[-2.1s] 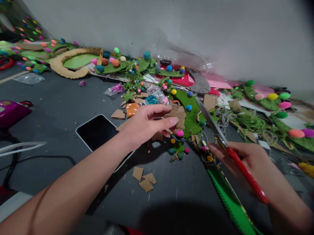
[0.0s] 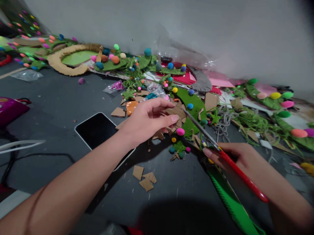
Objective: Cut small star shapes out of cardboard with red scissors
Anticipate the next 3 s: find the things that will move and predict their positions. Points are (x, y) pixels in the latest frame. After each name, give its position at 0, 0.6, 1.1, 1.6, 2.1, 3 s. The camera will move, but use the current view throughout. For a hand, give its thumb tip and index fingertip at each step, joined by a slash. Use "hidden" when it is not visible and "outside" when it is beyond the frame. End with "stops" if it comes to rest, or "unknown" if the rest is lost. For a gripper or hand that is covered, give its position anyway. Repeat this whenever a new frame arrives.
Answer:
red and yellow handled scissors: (217, 147) (216, 144) (216, 145) (216, 146) (216, 146) (229, 135)
small cardboard star: (177, 114) (177, 113) (177, 114) (177, 114) (177, 114) (169, 108)
left hand: (183, 118)/(176, 111) (183, 117)/(176, 111) (184, 118)/(175, 112) (184, 118)/(175, 113) (183, 118)/(175, 112) (171, 114)/(166, 106)
right hand: (201, 157)/(221, 165) (204, 158)/(218, 163) (202, 157)/(219, 164) (202, 157)/(215, 163) (203, 158)/(219, 165) (212, 140)/(236, 154)

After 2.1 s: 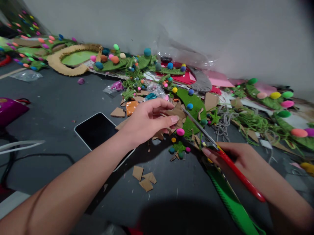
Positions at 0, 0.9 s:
red and yellow handled scissors: (216, 146) (229, 135)
small cardboard star: (177, 114) (169, 108)
left hand: (182, 118)/(175, 112) (171, 114)/(166, 106)
right hand: (203, 159)/(219, 166) (212, 140)/(236, 154)

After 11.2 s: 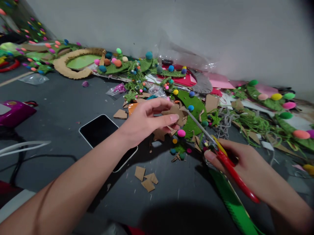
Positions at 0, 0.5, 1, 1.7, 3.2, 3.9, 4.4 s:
red and yellow handled scissors: (215, 144) (212, 144) (213, 144) (213, 145) (226, 144) (215, 145) (214, 145)
right hand: (200, 158)/(217, 164) (200, 158)/(215, 163) (200, 157)/(217, 164) (201, 158)/(218, 165) (206, 151)/(232, 165) (204, 158)/(213, 162) (202, 158)/(217, 166)

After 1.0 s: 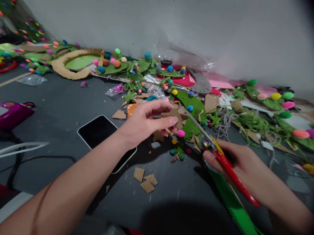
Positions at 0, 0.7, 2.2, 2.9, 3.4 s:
red and yellow handled scissors: (212, 144) (212, 145) (225, 144) (214, 145) (214, 146)
left hand: (182, 120)/(177, 117) (182, 120)/(178, 118) (182, 119)/(177, 116) (182, 117)/(175, 110) (180, 117)/(174, 112)
right hand: (200, 158)/(217, 164) (201, 159)/(217, 165) (205, 151)/(232, 165) (204, 158)/(212, 162) (202, 159)/(216, 166)

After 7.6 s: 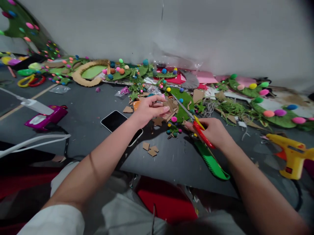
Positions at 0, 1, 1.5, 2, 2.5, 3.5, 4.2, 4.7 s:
small cardboard star: (170, 105) (162, 101) (164, 104) stops
left hand: (171, 109)/(165, 103) (163, 103)/(162, 95) (162, 104)/(165, 94) (163, 105)/(165, 96) (163, 105)/(165, 96) (163, 104)/(161, 102) (163, 103)/(165, 100) (163, 104)/(164, 102)
right hand: (184, 125)/(197, 134) (189, 130)/(202, 134) (187, 132)/(199, 135) (187, 132)/(196, 135) (187, 133)/(197, 136) (192, 123)/(203, 126) (189, 126)/(199, 130) (193, 129)/(199, 131)

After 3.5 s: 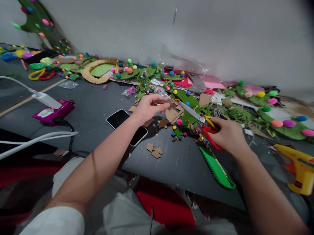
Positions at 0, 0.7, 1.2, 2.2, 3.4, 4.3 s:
red and yellow handled scissors: (203, 120) (199, 124) (199, 125) (199, 126) (206, 120) (198, 123)
right hand: (198, 127)/(209, 131) (194, 130)/(204, 134) (198, 133)/(205, 136) (195, 132)/(205, 137) (196, 125)/(207, 134) (189, 130)/(200, 136)

